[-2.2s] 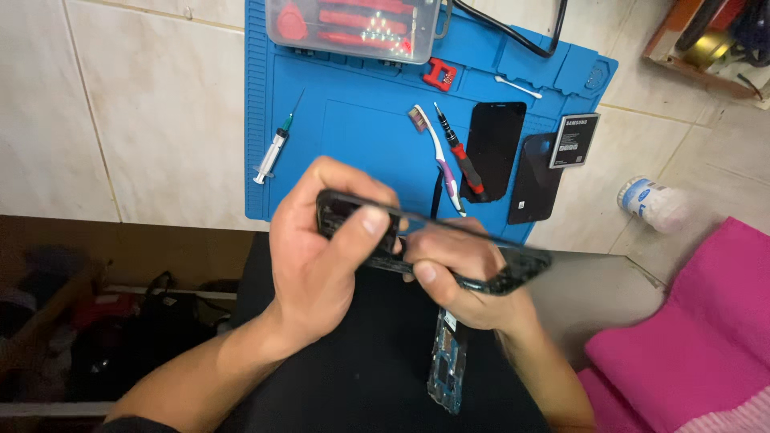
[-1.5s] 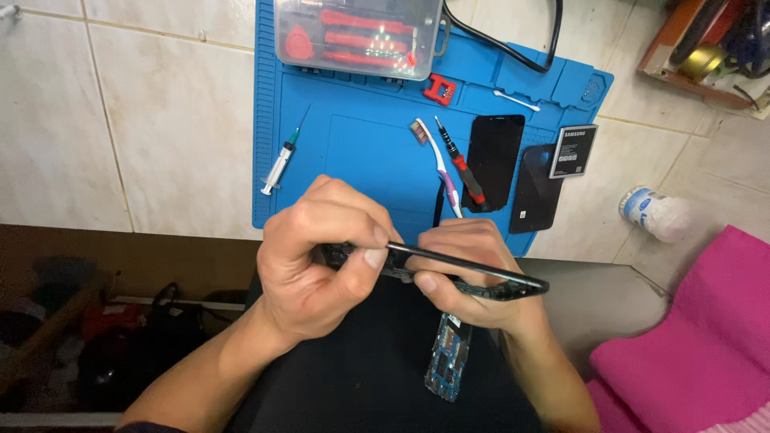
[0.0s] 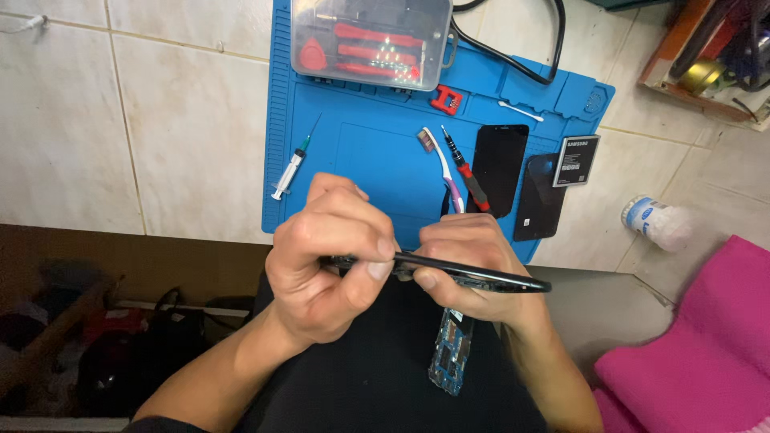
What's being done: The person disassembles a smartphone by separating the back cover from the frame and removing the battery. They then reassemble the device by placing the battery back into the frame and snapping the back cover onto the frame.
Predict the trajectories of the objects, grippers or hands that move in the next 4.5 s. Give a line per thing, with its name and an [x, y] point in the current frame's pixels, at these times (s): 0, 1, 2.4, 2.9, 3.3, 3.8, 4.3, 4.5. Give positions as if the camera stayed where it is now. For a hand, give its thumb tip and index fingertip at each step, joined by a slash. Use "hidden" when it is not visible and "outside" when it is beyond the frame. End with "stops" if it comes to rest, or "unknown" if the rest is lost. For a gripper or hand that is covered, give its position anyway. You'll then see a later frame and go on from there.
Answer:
black plastic phone frame: [433, 271] [472, 227] [538, 305] [489, 223] [468, 162] [402, 150] [415, 170] [422, 146]
phone chassis with blue circuit board: [452, 343] [487, 349] [506, 395] [472, 348] [471, 302] [496, 267] [576, 237] [556, 180]
left hand: [387, 249]/[377, 252] [396, 213]/[416, 183] [431, 293]/[440, 296] [415, 237]/[405, 237] [386, 179]/[390, 168] [332, 123]/[350, 96] [357, 150]/[398, 151] [364, 151]/[390, 153]
right hand: [418, 274]/[439, 276] [509, 274]/[478, 253] [515, 336]/[518, 329] [482, 276]/[469, 258] [478, 203]/[466, 194] [529, 186]/[480, 158] [664, 169]/[573, 186] [546, 147]/[527, 152]

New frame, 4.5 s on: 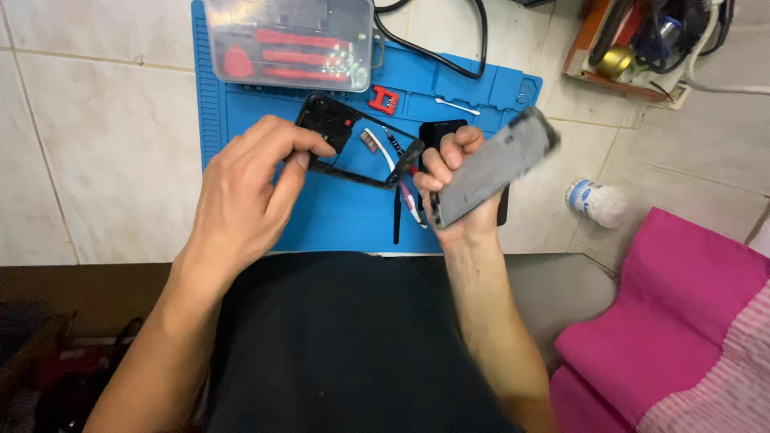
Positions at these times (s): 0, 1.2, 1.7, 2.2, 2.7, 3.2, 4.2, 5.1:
black plastic phone frame: [356, 144] [354, 202] [349, 228] [348, 230] [360, 237] [365, 239] [359, 233] [368, 230]
phone chassis with blue circuit board: [493, 168] [410, 198] [411, 218] [412, 220] [392, 246] [383, 244] [374, 238] [383, 236]
left hand: [297, 153]/[325, 153] [317, 169]/[336, 122] [257, 199]/[357, 130] [258, 181]/[361, 128] [291, 198]/[376, 135] [291, 183]/[381, 139] [271, 174]/[385, 144] [278, 171]/[395, 149]
right hand: [481, 137]/[463, 143] [423, 187]/[406, 168] [419, 202]/[395, 173] [426, 218]/[418, 201] [423, 245]/[435, 223] [411, 235]/[436, 186] [403, 228]/[424, 197] [413, 223]/[428, 195]

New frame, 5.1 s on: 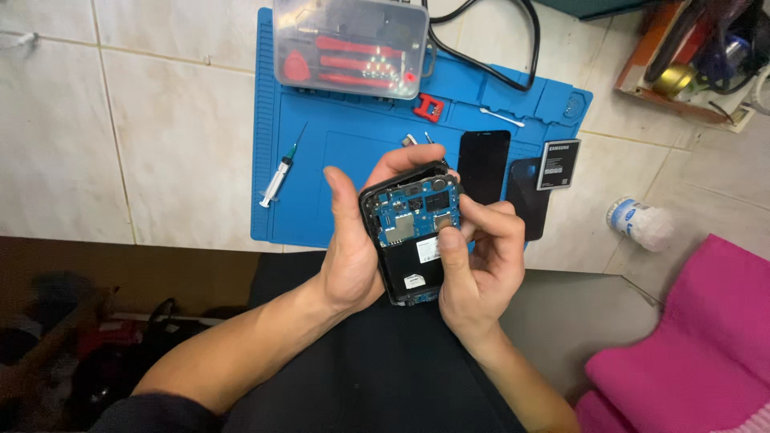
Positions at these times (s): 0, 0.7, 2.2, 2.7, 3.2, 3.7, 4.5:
black plastic phone frame: [407, 233] [396, 211] [431, 231] [422, 220] [377, 216] [345, 227] [349, 245]
phone chassis with blue circuit board: [417, 241] [478, 236] [445, 226] [422, 223] [381, 220] [347, 229] [370, 249]
left hand: [327, 172]/[438, 157] [308, 165]/[406, 122] [386, 137]/[464, 141] [375, 139]/[448, 140] [362, 170]/[388, 146] [259, 170]/[345, 157] [293, 313]/[348, 183]
right hand: [449, 230]/[465, 204] [499, 209]/[499, 185] [483, 215]/[495, 191] [456, 213]/[472, 191] [410, 229]/[417, 205] [384, 239]/[393, 226] [348, 290]/[411, 215]

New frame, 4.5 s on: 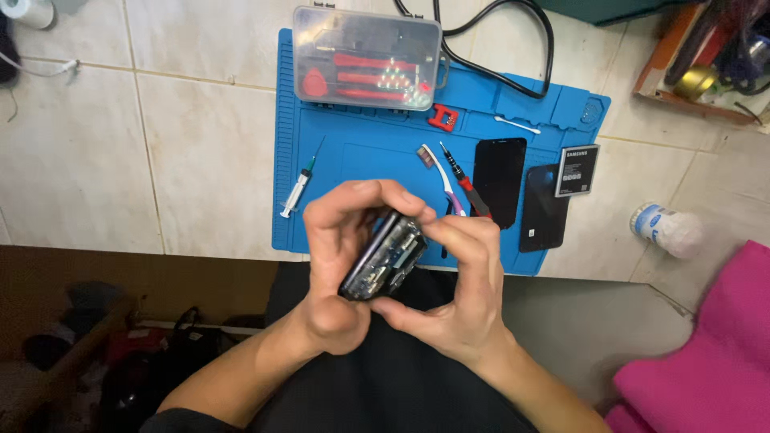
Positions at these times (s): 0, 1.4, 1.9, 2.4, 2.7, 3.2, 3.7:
black plastic phone frame: [375, 255] [370, 238] [385, 243] [383, 242] [391, 237] [401, 261] [396, 287]
phone chassis with blue circuit board: [393, 259] [453, 234] [470, 259] [475, 251] [473, 255] [488, 270] [484, 290]
left hand: [325, 321]/[374, 196] [292, 245]/[351, 145] [290, 211]/[386, 148] [289, 196]/[388, 148] [303, 185]/[375, 140] [316, 179]/[408, 163] [281, 210]/[407, 195]
right hand: [370, 299]/[432, 225] [438, 299]/[445, 188] [531, 264]/[416, 211] [524, 246]/[433, 216] [477, 248]/[458, 198] [496, 258]/[447, 211] [457, 311]/[481, 233]

